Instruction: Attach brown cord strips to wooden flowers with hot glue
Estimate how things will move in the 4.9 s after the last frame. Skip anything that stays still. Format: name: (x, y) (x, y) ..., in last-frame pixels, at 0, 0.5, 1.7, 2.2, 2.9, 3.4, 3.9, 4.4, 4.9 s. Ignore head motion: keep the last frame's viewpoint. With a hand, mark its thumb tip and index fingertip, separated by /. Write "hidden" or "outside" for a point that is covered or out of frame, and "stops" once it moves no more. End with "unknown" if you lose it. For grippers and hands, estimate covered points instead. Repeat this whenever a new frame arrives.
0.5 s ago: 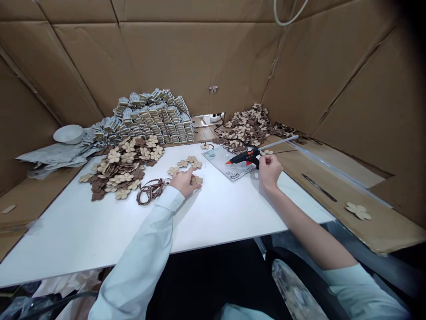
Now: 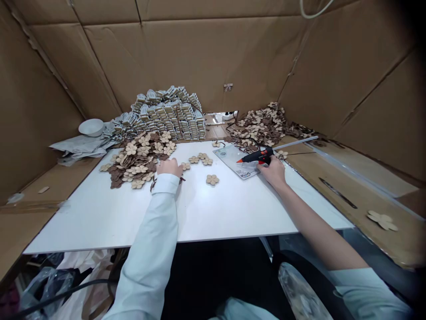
black hot glue gun: (258, 156) (258, 156) (261, 137) (241, 150) (231, 160) stops
brown cord strip: hidden hidden (122, 155) (201, 171) (203, 170) stops
left hand: (185, 166)/(180, 164) (176, 172)/(173, 170) (140, 148)/(119, 143) (213, 189)/(204, 174) (217, 186)/(205, 173) stops
right hand: (258, 164)/(265, 159) (257, 162)/(264, 158) (259, 146)/(269, 139) (246, 158)/(248, 149) (237, 166)/(236, 158) stops

